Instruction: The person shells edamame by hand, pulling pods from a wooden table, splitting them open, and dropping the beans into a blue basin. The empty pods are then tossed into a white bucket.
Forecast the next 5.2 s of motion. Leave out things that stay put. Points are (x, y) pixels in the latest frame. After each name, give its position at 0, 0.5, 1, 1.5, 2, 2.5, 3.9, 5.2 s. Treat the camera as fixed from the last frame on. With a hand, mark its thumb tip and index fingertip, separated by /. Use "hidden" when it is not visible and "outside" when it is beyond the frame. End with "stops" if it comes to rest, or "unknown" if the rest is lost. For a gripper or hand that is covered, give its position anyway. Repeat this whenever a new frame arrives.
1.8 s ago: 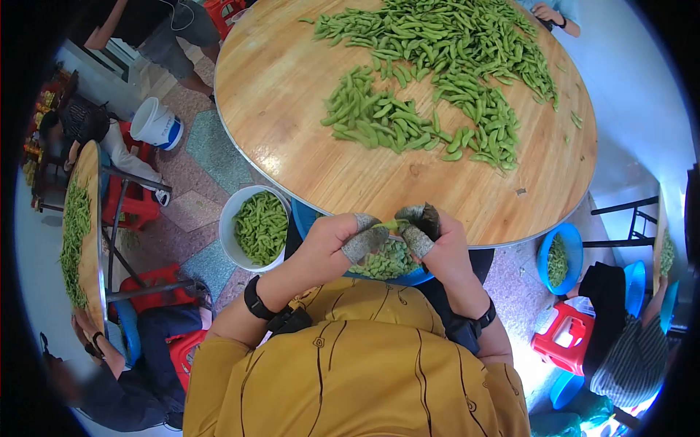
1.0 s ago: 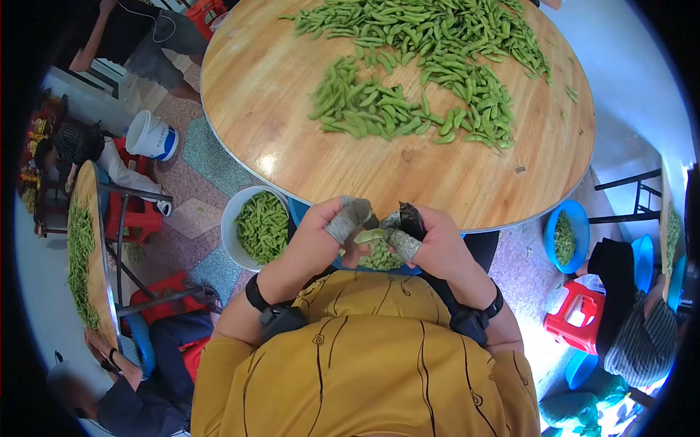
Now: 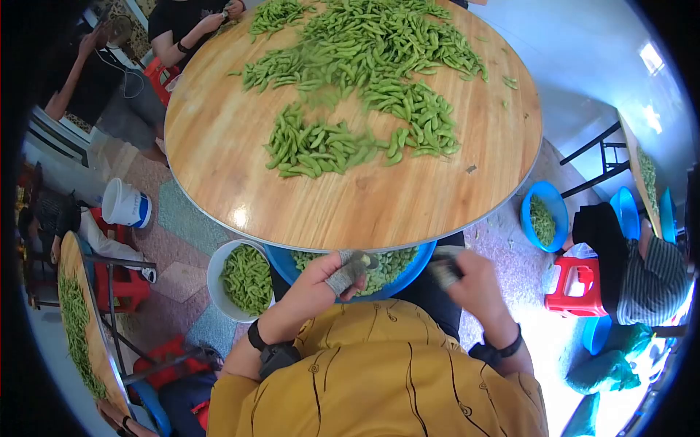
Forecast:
green edamame pod: (365, 261) (344, 272) (336, 266) (333, 267) hidden hidden hidden hidden
green edamame pod: hidden hidden hidden hidden hidden (398, 141) (346, 225) (324, 246)
left hand: (359, 269)/(370, 265) (337, 291)/(333, 275) (326, 283)/(324, 273) (333, 289)/(329, 246) (266, 277)/(269, 268) (224, 280)/(218, 276) (341, 245)/(347, 247) (318, 263)/(324, 266)
right hand: (438, 268)/(440, 252) (347, 280)/(348, 266) (357, 282)/(356, 268) (343, 279)/(340, 281) (388, 199)/(396, 189) (399, 153)/(405, 144) (373, 241)/(350, 229) (370, 269)/(364, 247)

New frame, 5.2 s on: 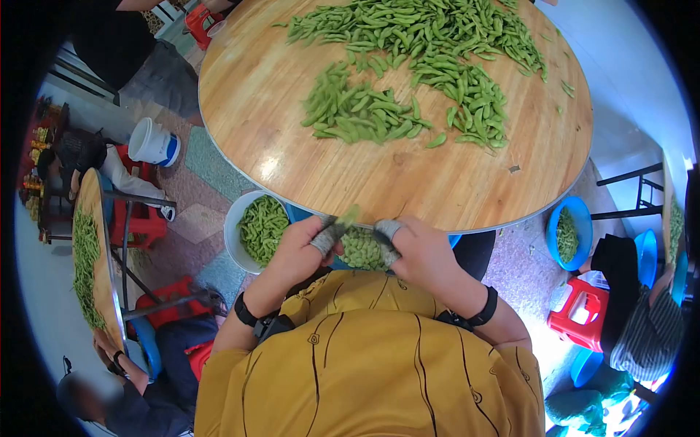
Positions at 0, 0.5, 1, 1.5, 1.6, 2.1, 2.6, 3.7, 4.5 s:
green edamame pod: (348, 217) (362, 244) (339, 234) hidden hidden hidden hidden hidden hidden
green edamame pod: (436, 141) (436, 141) (436, 141) (425, 150) (407, 175) (390, 203) (386, 202) (393, 202) (388, 241)
left hand: (338, 235)/(343, 238) (350, 261)/(352, 254) (326, 252)/(329, 253) (265, 216)/(259, 215) (325, 214)/(320, 205) (387, 217)/(392, 220) (379, 216)/(376, 211) (376, 212)/(379, 204) (381, 255)/(383, 255)
right hand: (390, 250)/(389, 227) (366, 253)/(369, 243) (375, 251)/(376, 235) (430, 148)/(442, 141) (416, 169)/(425, 158) (410, 227)/(398, 196) (399, 218)/(385, 193) (405, 225)/(389, 206) (396, 233)/(395, 223)

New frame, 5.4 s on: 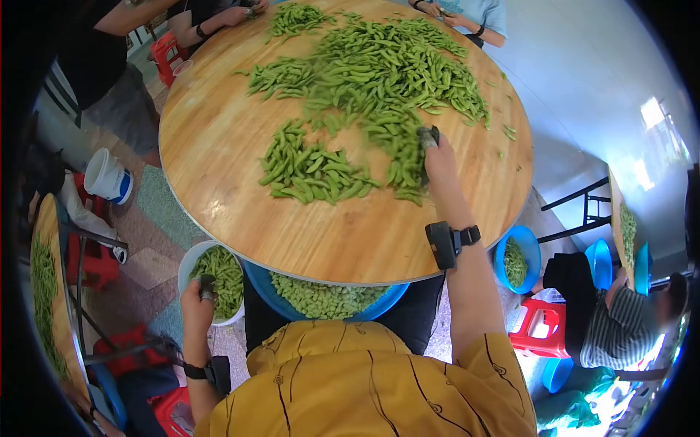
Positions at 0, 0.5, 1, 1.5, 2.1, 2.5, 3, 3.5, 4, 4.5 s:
bunch of green edamame pods: (402, 158) (364, 163) stops
green edamame pod: hidden hidden (386, 218) (353, 254) (340, 252) (338, 252) (347, 246) (352, 244) (351, 276) (347, 275)
left hand: (207, 289)/(210, 282) (205, 295)/(202, 287) (274, 270)/(274, 260) (343, 268)/(344, 272) (330, 267)/(335, 261) (327, 267)/(326, 254) (340, 261)/(343, 238) (342, 261)/(342, 248) (336, 290)/(341, 294) (335, 291)/(332, 288)
right hand: (427, 138)/(429, 136) (427, 191)/(431, 181) (402, 222)/(404, 203) (366, 254)/(370, 232) (357, 281)/(342, 259) (354, 269)/(342, 252) (360, 264)/(345, 248) (368, 262)/(356, 241) (359, 288)/(341, 271) (356, 292)/(346, 272)

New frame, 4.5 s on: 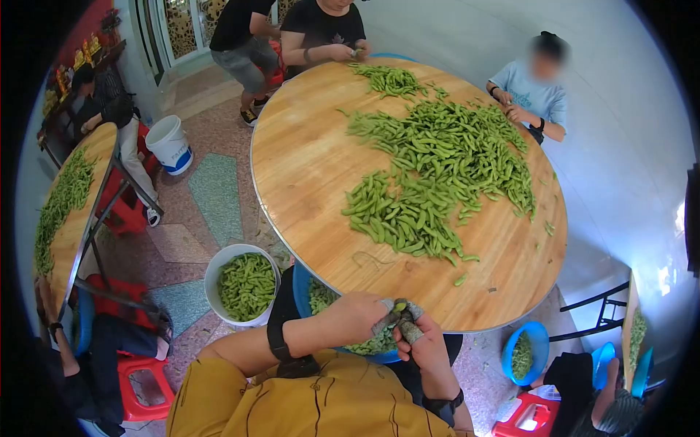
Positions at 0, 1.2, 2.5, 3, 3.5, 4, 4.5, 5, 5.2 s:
green edamame pod: (400, 307) (366, 329) hidden hidden hidden hidden hidden hidden hidden
green edamame pod: (460, 280) (460, 280) (387, 324) (372, 320) (369, 328) (369, 329) (369, 336) (369, 337) hidden
left hand: (387, 317)/(385, 314) (357, 331)/(364, 335) (308, 313)/(312, 299) (366, 327)/(372, 327) (360, 334)/(368, 334) (355, 332)/(351, 328) (356, 335)/(355, 332) (359, 339)/(359, 342) (321, 317)/(320, 311)
right hand: (404, 322)/(399, 305) (372, 341)/(380, 332) (405, 327)/(407, 318) (382, 344)/(376, 330) (379, 343)/(373, 335) (373, 341)/(370, 342) (372, 345)/(370, 344) (376, 342)/(379, 337) (388, 344)/(392, 335)

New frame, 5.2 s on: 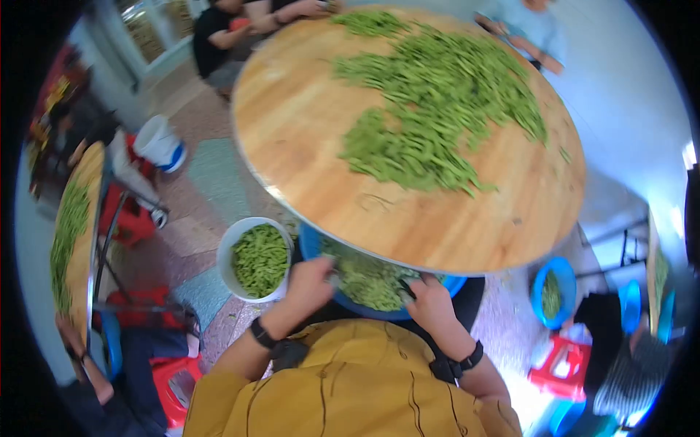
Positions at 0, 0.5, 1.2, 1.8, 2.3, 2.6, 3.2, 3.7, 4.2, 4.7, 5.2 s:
green edamame pod: (487, 187) (486, 188) (410, 269) (400, 259) (401, 262) (401, 273) (395, 277) (401, 282) (381, 296) (369, 283) (389, 286)
left hand: (334, 276)/(332, 270) (316, 268)/(313, 258) (413, 281)/(419, 278) (398, 275)/(401, 268) (395, 279)/(399, 268) (393, 286)/(401, 279) (398, 289)/(404, 280) (387, 286)/(405, 294) (390, 273)/(394, 293) (367, 281)/(374, 283) (391, 295)/(386, 296)
right hand: (412, 295)/(415, 285) (492, 191)/(500, 184) (419, 266)/(413, 261) (419, 286)/(411, 261) (416, 290)/(403, 263) (411, 286)/(398, 268) (408, 275)/(406, 275) (411, 283)/(406, 277) (394, 290)/(395, 276) (406, 294)/(411, 280) (452, 320)/(458, 306)

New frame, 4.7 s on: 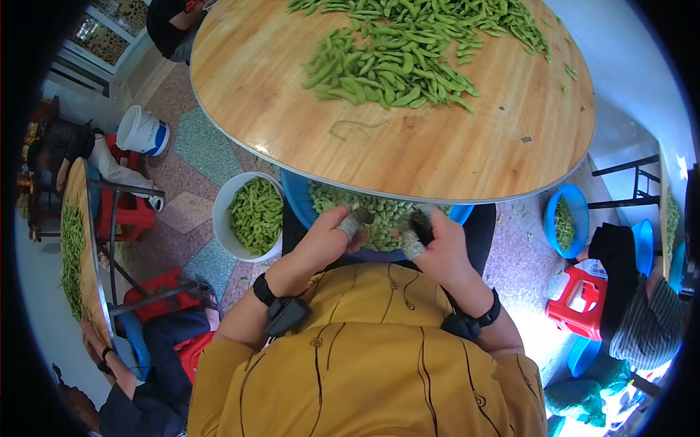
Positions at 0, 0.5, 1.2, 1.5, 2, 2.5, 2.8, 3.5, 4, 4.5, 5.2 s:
green edamame pod: (361, 224) (385, 224) (378, 231) (379, 233) (372, 220) (381, 226) (385, 227) (390, 218) (384, 227) (428, 184) (358, 176)
left hand: (357, 222)/(367, 223) (387, 235)/(382, 237) (370, 240)/(360, 237) (370, 243)/(362, 238) (354, 213)/(359, 219) (372, 222)/(375, 227) (377, 228)/(381, 231) (378, 219)/(375, 219) (379, 232)/(379, 227) (357, 220)/(365, 211) (343, 165)/(366, 165)
right hand: (402, 233)/(406, 215) (461, 259)/(467, 243) (393, 233)/(400, 223) (385, 229)/(383, 227) (386, 219)/(384, 217) (392, 220)/(392, 218) (391, 224)/(391, 221) (399, 212)/(399, 211) (390, 233)/(398, 225) (440, 190)/(444, 181) (405, 219)/(400, 195)

